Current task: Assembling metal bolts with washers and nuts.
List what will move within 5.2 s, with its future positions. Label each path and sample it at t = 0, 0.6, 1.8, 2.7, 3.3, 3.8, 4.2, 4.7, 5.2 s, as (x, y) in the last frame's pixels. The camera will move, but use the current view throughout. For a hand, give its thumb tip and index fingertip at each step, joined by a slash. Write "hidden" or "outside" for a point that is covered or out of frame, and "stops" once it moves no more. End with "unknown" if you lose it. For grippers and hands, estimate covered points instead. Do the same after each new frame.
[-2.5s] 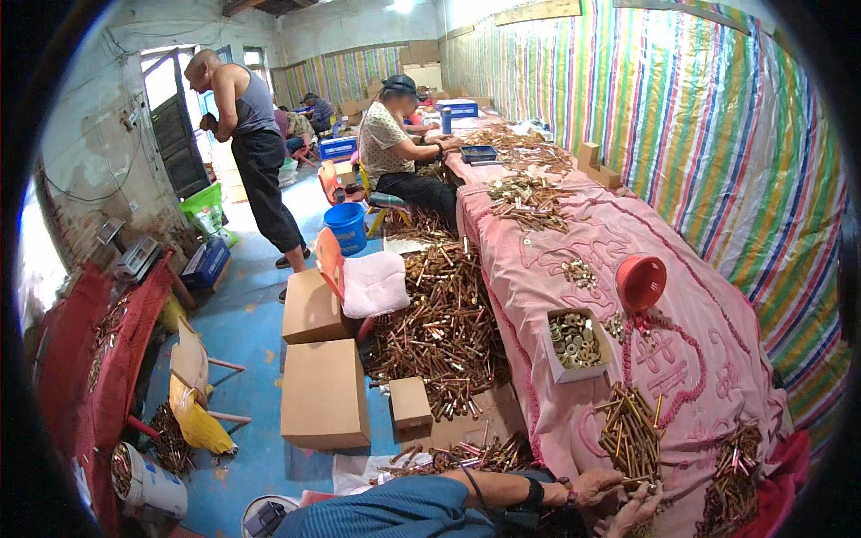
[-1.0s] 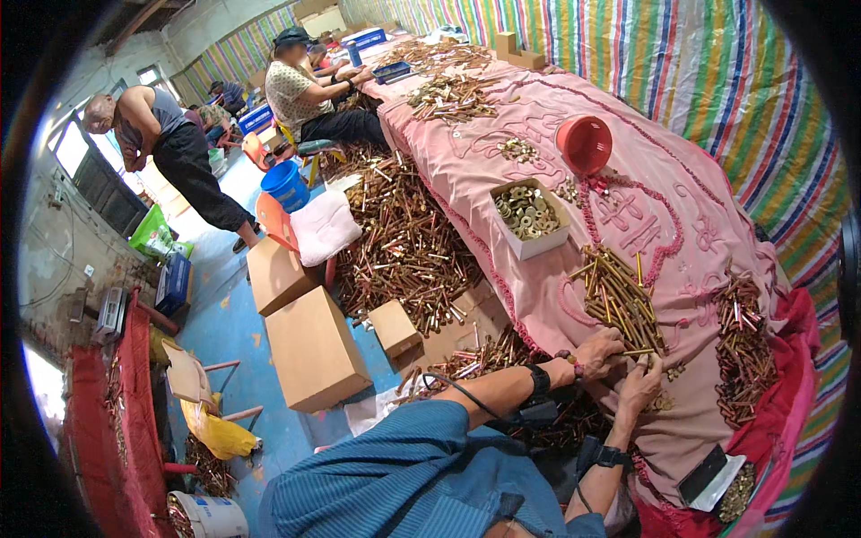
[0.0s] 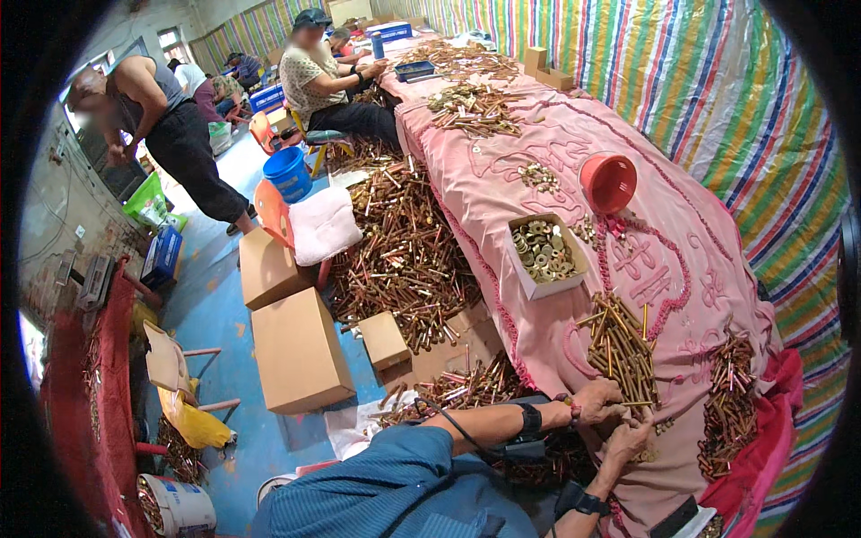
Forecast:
long gold bolt: (635, 405) (631, 396) (619, 391) (622, 405) (631, 409) (636, 406) (637, 409) (635, 406) (631, 404)
left hand: (622, 410)/(619, 404) (621, 401)/(619, 396) (619, 405)/(618, 400) (620, 416)/(623, 414) (628, 418)/(631, 411) (630, 416)/(635, 411) (628, 417)/(631, 412) stops
right hand: (630, 410)/(644, 405) (630, 408)/(644, 406) (662, 440)/(665, 437) (667, 417)/(674, 420) (653, 425)/(667, 416) (653, 433)/(661, 425) (656, 429)/(663, 423) (658, 428)/(665, 423) (669, 447)/(673, 443)

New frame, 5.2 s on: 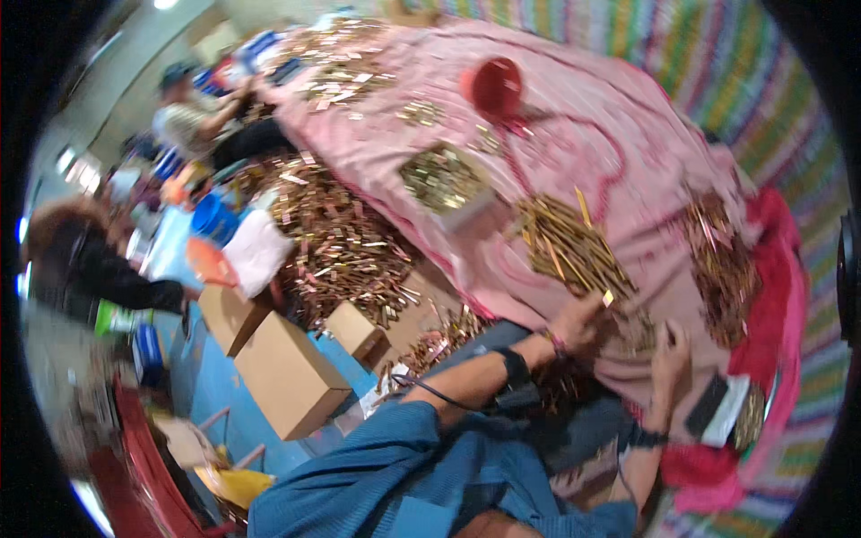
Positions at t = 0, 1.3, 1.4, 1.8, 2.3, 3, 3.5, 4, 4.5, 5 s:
right hand: (668, 331)/(672, 324) (640, 323)/(646, 306) (641, 320)/(645, 305) (662, 300)/(667, 292) (640, 311)/(647, 297) (653, 280)/(659, 271) (648, 300)/(649, 294) (631, 289)/(634, 283) (636, 310)/(639, 309) (612, 320)/(613, 311)

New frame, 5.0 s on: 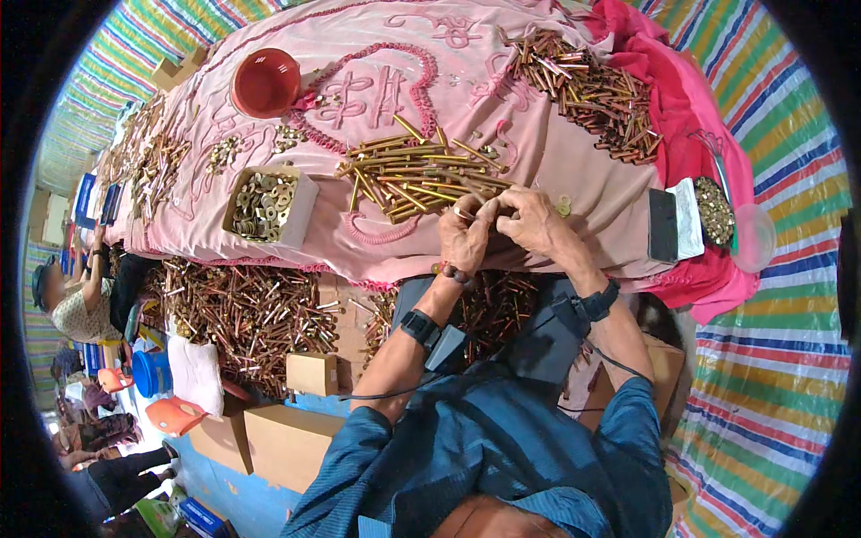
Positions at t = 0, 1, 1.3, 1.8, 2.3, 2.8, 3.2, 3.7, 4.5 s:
long gold bolt: (475, 213) (487, 213) (492, 213) (499, 212) (501, 213) (501, 204) (479, 202) (496, 201) (478, 209)
flat metal washer: hidden (537, 210) (524, 195) (507, 201) (507, 204) hidden hidden hidden hidden
left hand: (489, 202)/(491, 207) (502, 215)/(501, 204) (504, 215)/(496, 211) (502, 224)/(499, 214) (503, 222)/(505, 199) (510, 219)/(504, 193) (482, 218)/(480, 197) (496, 216)/(493, 193) (497, 217)/(497, 207)
right hand: (504, 213)/(500, 204) (540, 205)/(545, 197) (528, 189)/(529, 191) (508, 194)/(512, 189) (505, 192)/(506, 187) (507, 186)/(506, 179) (485, 186)/(484, 182) (489, 196)/(491, 186) (532, 203)/(527, 194)

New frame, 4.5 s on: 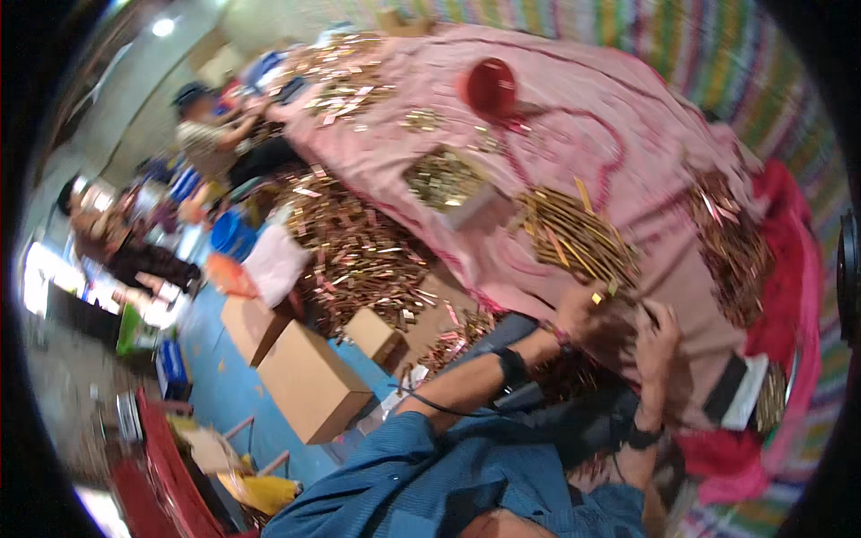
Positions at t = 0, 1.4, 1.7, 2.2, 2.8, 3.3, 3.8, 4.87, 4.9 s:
long gold bolt: (604, 293) (603, 309) (606, 306) (606, 304) (614, 306) (614, 306) (614, 309) (632, 313) (635, 313)
left hand: (613, 308)/(618, 300) (614, 314)/(614, 309) (616, 312)/(620, 304) (619, 311)/(624, 303) (626, 313)/(631, 307) (622, 312)/(626, 304) (627, 315)/(629, 304) (625, 324)/(633, 313) (627, 324)/(635, 313)
right hand: (647, 311)/(647, 302) (632, 259)/(627, 247) (637, 257)/(634, 245) (659, 311)/(662, 302) (674, 321)/(679, 309) (657, 326)/(661, 323) (642, 320)/(648, 314) (655, 325)/(656, 322) (655, 324)/(656, 320)

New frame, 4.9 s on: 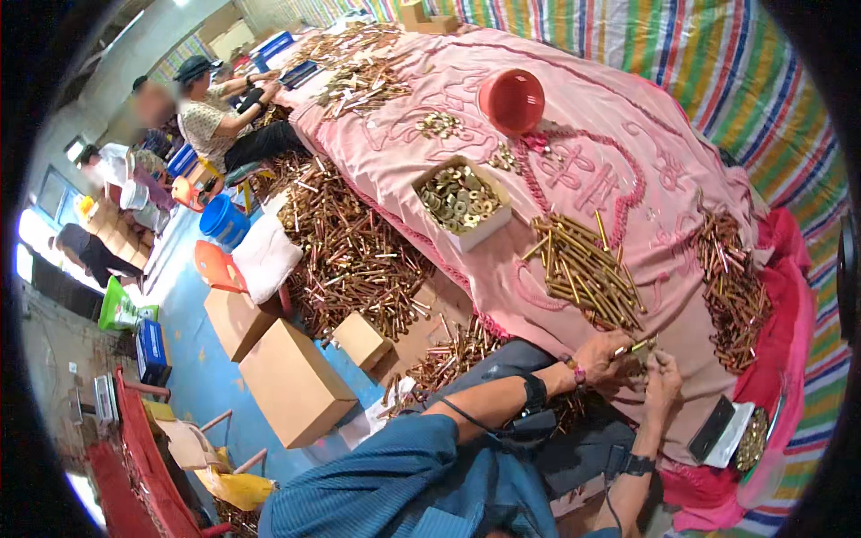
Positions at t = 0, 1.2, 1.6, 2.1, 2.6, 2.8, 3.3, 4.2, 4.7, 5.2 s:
long gold bolt: (634, 347) (619, 349) (615, 348) (617, 350) (622, 350) (622, 345) (623, 345) (614, 345) (616, 345) (621, 345)
copper-colored metal sleeve: hidden hidden hidden hidden (689, 363) (681, 368) (690, 344) (622, 343) (625, 342) (629, 342)
right hand: (652, 358)/(653, 353) (652, 350)/(652, 345) (674, 354)/(673, 353) (710, 341)/(711, 330) (698, 362)/(705, 360) (686, 379)/(693, 373) (675, 352)/(713, 331) (669, 360)/(673, 353) (660, 349)/(665, 344) (658, 343)/(653, 335)

